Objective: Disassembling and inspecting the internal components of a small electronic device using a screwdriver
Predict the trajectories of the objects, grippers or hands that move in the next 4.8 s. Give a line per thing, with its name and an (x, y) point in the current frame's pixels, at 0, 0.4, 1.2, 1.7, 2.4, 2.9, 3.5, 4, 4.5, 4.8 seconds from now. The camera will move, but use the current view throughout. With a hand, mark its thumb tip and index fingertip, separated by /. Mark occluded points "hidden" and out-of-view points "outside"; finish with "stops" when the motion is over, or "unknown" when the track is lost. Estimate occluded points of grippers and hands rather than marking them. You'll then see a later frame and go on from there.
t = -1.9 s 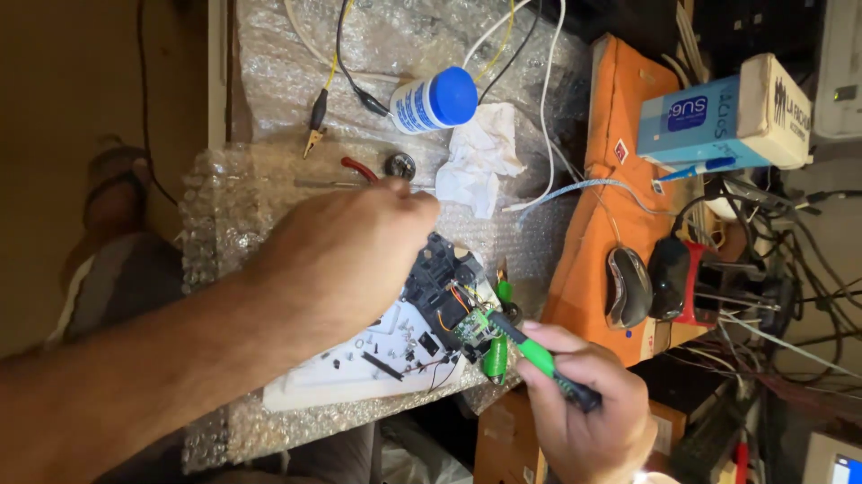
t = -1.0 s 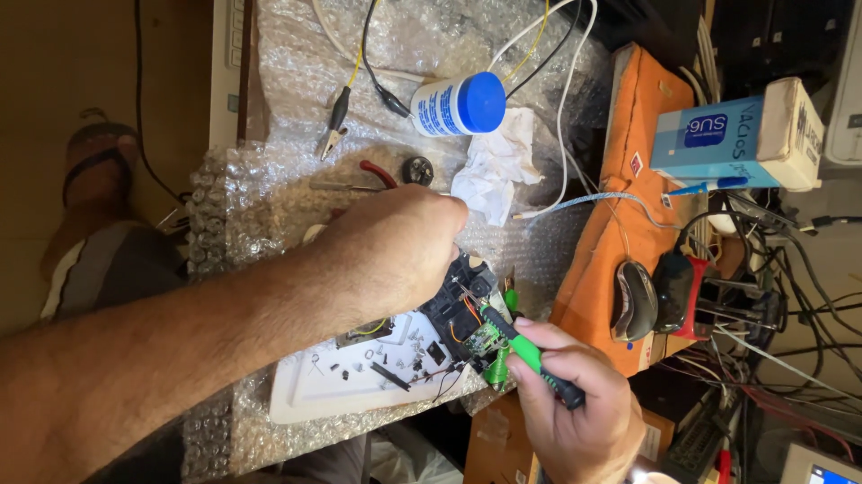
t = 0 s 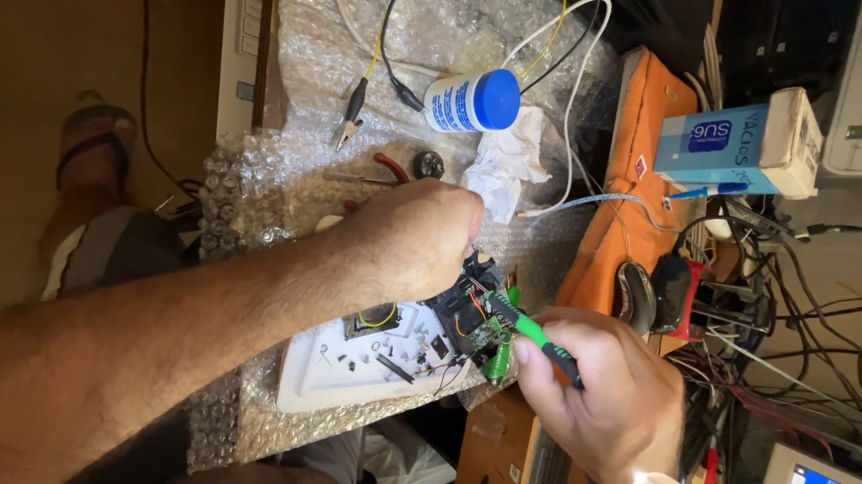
green and black screwdriver: (525, 327) (529, 325) (538, 330) (543, 335) (547, 348) (559, 363) (562, 395) stops
black toy car chassis with circuit board: (471, 308) (473, 308) (475, 308) (474, 310) (476, 318) (496, 315) (515, 320) stops
left hand: (448, 250)/(458, 254) (458, 243)/(466, 250) (478, 242)/(473, 247) (478, 243)/(475, 255) (478, 256)/(473, 259) (494, 273)/(482, 270) (500, 300)/(501, 301) (502, 305)/(499, 309) (502, 312)/(500, 313) (509, 312)/(504, 314)
right hand: (524, 340)/(545, 322) (527, 340)/(546, 320) (537, 337)/(561, 336) (544, 349)/(570, 331) (546, 362)/(573, 365) (560, 385)/(581, 357) (563, 403)/(589, 398) (559, 412)/(579, 393) (558, 413)/(589, 398) (576, 408)/(579, 403)

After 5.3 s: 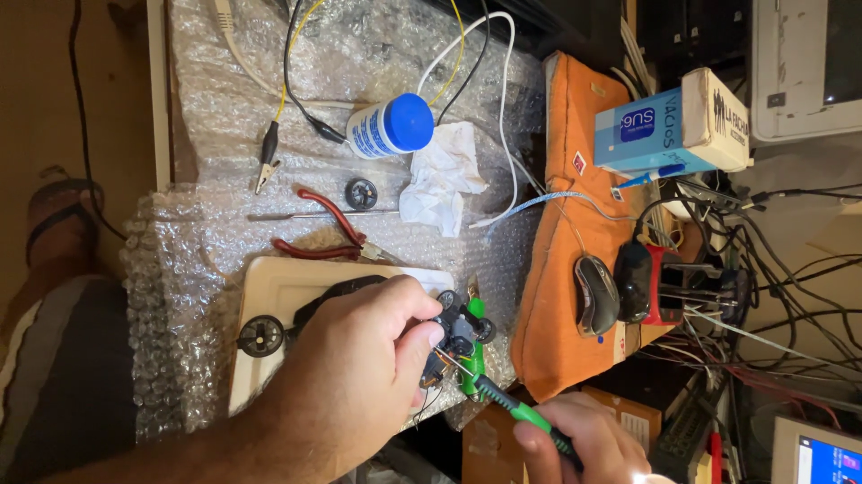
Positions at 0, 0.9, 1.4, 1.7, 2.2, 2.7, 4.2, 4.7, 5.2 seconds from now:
green and black screwdriver: (516, 409) (518, 411) (518, 412) (516, 412) (509, 413) (508, 418) (498, 413) (508, 413) (510, 408)
black toy car chassis with circuit board: (451, 337) (451, 341) (448, 340) (447, 341) (437, 340) (428, 346) stops
left hand: (433, 327)/(433, 329) (430, 331)/(432, 332) (431, 335)/(431, 336) (430, 335)/(430, 336) (425, 335)/(430, 328) stops
right hand: (527, 416)/(536, 407) (518, 430)/(547, 400) (511, 417)/(546, 411) (519, 420)/(535, 414) (505, 430)/(538, 415) (516, 429)/(525, 422) (504, 417)/(523, 401) (504, 422)/(534, 399) (523, 430)/(532, 387)

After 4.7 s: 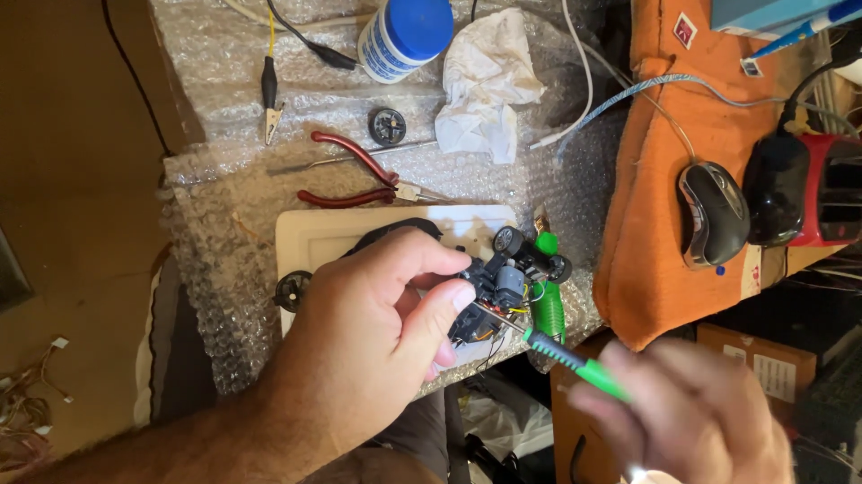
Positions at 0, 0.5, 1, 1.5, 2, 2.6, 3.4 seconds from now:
green and black screwdriver: (579, 367) (580, 362) (575, 355) (609, 384) (632, 415) (545, 400) (557, 424)
black toy car chassis with circuit board: (489, 289) (486, 288) (481, 289) (461, 276) (455, 271) stops
left hand: (462, 291)/(467, 278) (460, 287)/(464, 271) (452, 281)/(453, 262) (417, 258)/(423, 220) (399, 254)/(408, 225) (399, 368)/(407, 341) (361, 405)/(386, 363)
right hand: (576, 376)/(612, 352) (597, 388)/(610, 337) (587, 401)/(562, 369) (625, 400)/(620, 397) (639, 423)/(652, 420) (580, 408)/(571, 397) (593, 432)/(583, 415)

